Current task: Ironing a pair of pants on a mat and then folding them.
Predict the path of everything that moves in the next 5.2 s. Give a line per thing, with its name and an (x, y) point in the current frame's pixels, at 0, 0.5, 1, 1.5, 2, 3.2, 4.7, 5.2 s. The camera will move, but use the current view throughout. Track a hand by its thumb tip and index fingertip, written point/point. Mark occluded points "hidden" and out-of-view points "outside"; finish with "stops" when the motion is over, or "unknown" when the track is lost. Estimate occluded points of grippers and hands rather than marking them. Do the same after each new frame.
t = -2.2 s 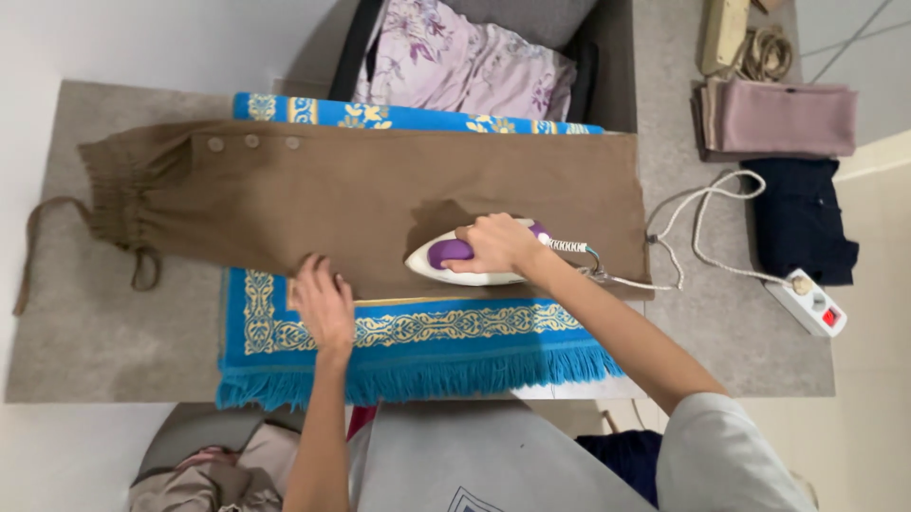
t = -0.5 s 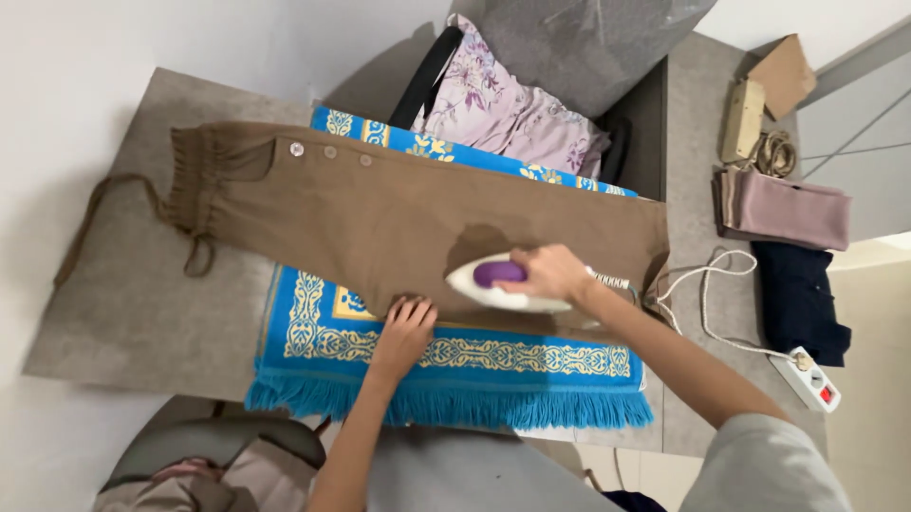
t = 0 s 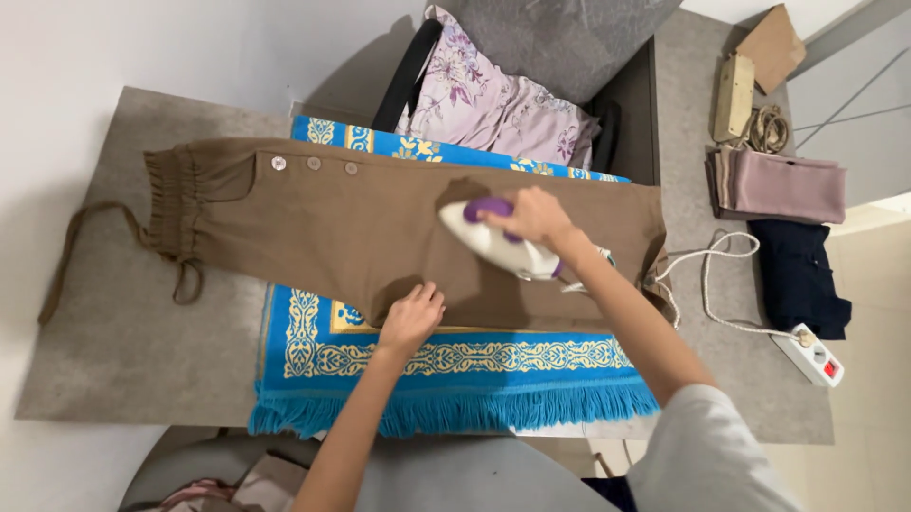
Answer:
white and purple iron: (501, 236) (579, 260) (506, 212) (441, 197) (412, 222) (340, 258) (320, 294) (340, 272)
left hand: (443, 309)/(434, 306) (431, 309)/(437, 291) (453, 291)/(434, 248) (418, 285)/(373, 258) (337, 295)/(318, 297) (367, 314)/(364, 324) (239, 300)/(230, 301) (244, 279)/(242, 290)
right hand: (480, 219)/(497, 211) (565, 237)/(590, 244) (493, 217)/(506, 191) (421, 207)/(438, 183) (380, 224)/(403, 204) (291, 258)/(330, 233) (290, 301)/(311, 272) (321, 276)/(341, 247)

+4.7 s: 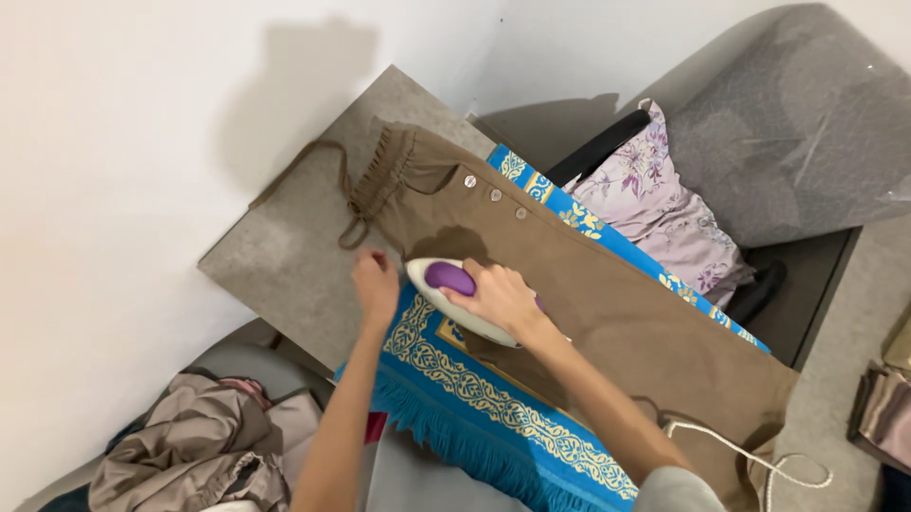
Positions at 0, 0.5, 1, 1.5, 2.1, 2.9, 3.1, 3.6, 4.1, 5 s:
white and purple iron: (467, 299) (490, 287) (461, 287) (481, 244) (490, 220) (509, 253) (528, 287) (506, 241) (500, 271) (801, 480)
left hand: (387, 258)/(380, 254) (401, 243)/(393, 250) (389, 229)/(370, 236) (391, 226)/(372, 217) (456, 263)/(430, 226) (433, 270)/(424, 224) (431, 273)/(428, 233) (448, 284)/(422, 220) (430, 275)/(411, 224) (559, 383)/(575, 326)
right hand: (443, 291)/(468, 275) (478, 285)/(504, 270) (441, 281)/(466, 265) (468, 235)/(495, 224) (473, 206)/(505, 198) (487, 241)/(514, 230) (507, 286)/(532, 273) (487, 228)/(515, 221) (469, 249)/(499, 246) (775, 427)/(796, 452)

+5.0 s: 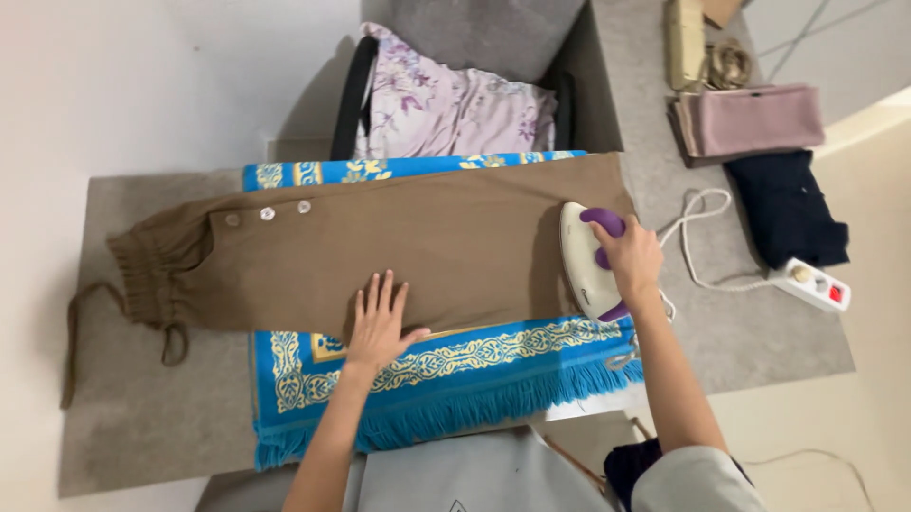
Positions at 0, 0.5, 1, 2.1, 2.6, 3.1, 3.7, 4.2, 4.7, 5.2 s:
white and purple iron: (596, 260) (619, 266) (635, 223) (739, 284) (735, 317) (749, 318) stops
brown drawstring pants: (391, 249) (391, 249) (391, 249) (391, 249) (391, 249) (391, 249) (410, 254) (421, 240) (454, 220) (415, 267)
left hand: (428, 331)/(404, 279) (450, 322)/(459, 307) (445, 329)/(452, 311) (527, 336)/(540, 318) (500, 342)/(512, 318) (456, 337)/(472, 305) (362, 350)/(363, 326) (329, 318)/(330, 295) (183, 251)/(152, 228) (246, 191)/(216, 192)
right hand: (590, 223)/(620, 227) (622, 228)/(649, 234) (642, 182)/(668, 190) (760, 310)/(774, 314) (755, 339)/(767, 340) (711, 345)/(728, 369) (568, 335)/(562, 312) (668, 271)/(667, 257) (750, 175)/(761, 173) (695, 152)/(698, 138)

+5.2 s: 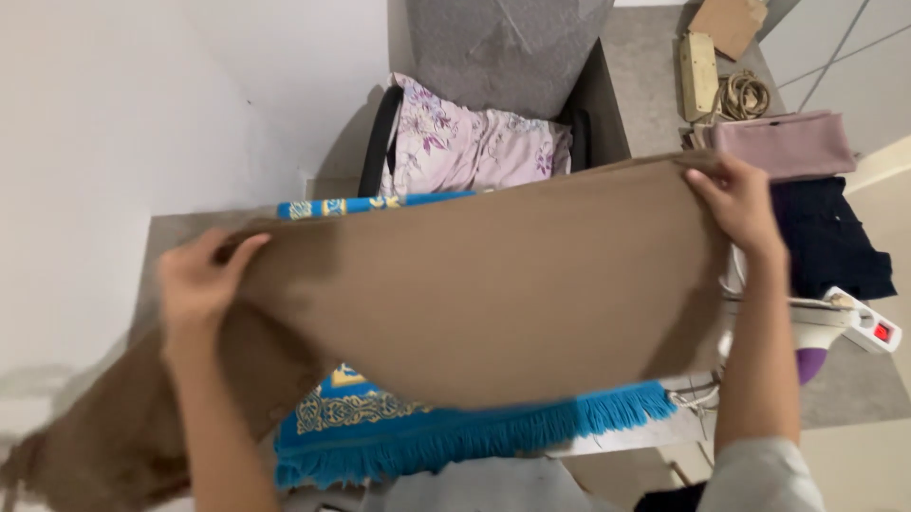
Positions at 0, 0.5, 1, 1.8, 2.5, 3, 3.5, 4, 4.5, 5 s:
white and purple iron: (809, 336) (809, 336) (809, 336) (809, 336) (681, 280) (604, 260) (595, 264) (629, 249) (632, 257) (634, 273)
left hand: (255, 238)/(230, 240) (374, 311)/(363, 288) (533, 356)/(536, 319) (646, 323)/(656, 286) (517, 278)/(508, 251) (500, 284)/(492, 254) (496, 284)/(492, 255) (495, 284)/(491, 254) (547, 297)/(532, 254) (547, 302)/(530, 258)
right hand: (690, 175)/(692, 160) (624, 268)/(639, 260) (637, 296)/(660, 298) (714, 377)/(735, 383) (675, 286)/(709, 273) (579, 248)/(609, 234) (569, 242)/(602, 238) (619, 210)/(651, 218) (627, 214)/(658, 226) (627, 230)/(659, 241)

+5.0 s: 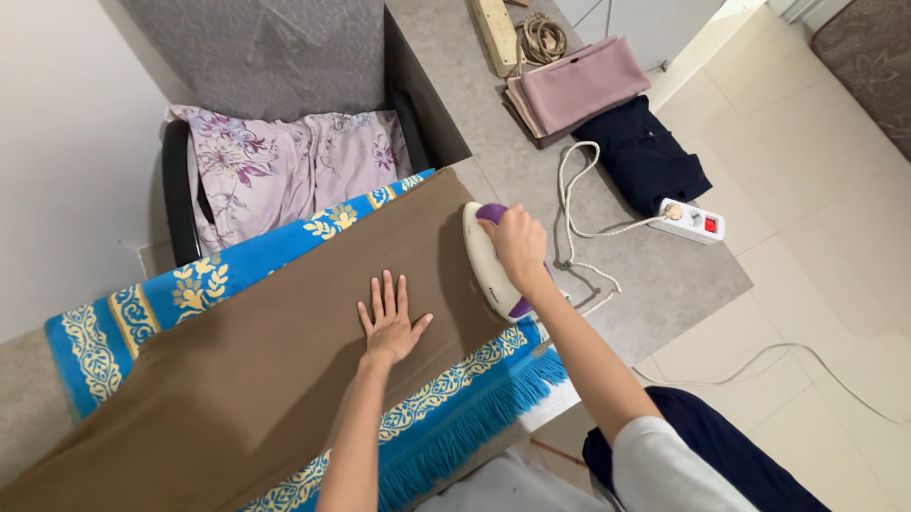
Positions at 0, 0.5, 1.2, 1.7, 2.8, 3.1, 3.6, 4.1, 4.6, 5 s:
white and purple iron: (501, 260) (546, 233) (611, 226) (611, 251) (610, 291) stops
left hand: (430, 316)/(400, 275) (431, 325)/(401, 281) (429, 322)/(397, 279) (430, 323)/(398, 281) (402, 363)/(392, 327) (250, 446)/(209, 428) outside outside outside outside
right hand: (479, 221)/(511, 223) (536, 205)/(571, 210) (630, 232)/(646, 239) (632, 266)/(642, 276) (525, 276)/(547, 273) (287, 388)/(272, 380) outside outside/(15, 478) outside/(23, 500) outside/(35, 486)

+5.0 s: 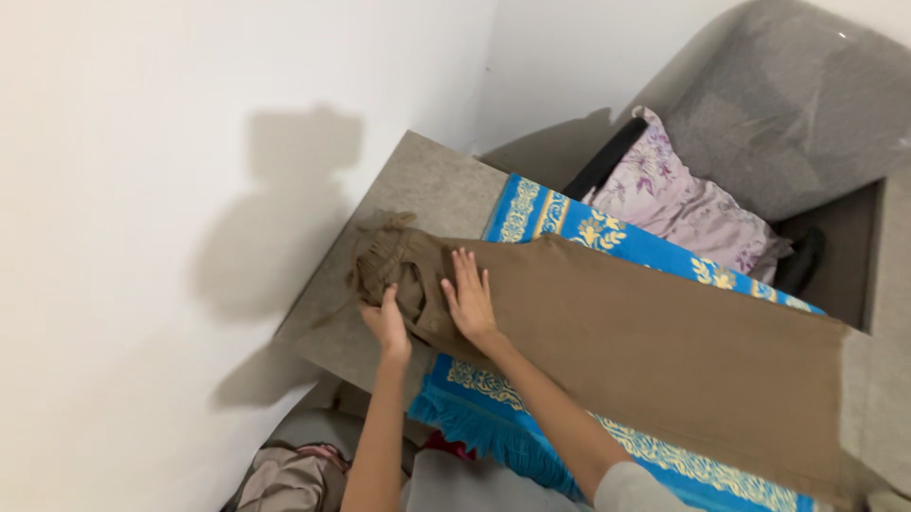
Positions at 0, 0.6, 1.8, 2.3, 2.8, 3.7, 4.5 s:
brown drawstring pants: (591, 334) (643, 338) (646, 340) (635, 332) (670, 338) (712, 346) (710, 353)
left hand: (392, 283)/(366, 279) (556, 247)/(502, 228) (754, 457)/(805, 413) (708, 439)/(730, 392) (623, 397)/(639, 381) (642, 402)/(645, 395) (633, 425)/(638, 418)
right hand: (443, 282)/(454, 251) (599, 283)/(604, 257) (839, 423)/(848, 417) (820, 430)/(813, 424) (746, 412)/(755, 432) (639, 406)/(636, 396) (620, 402)/(610, 402)

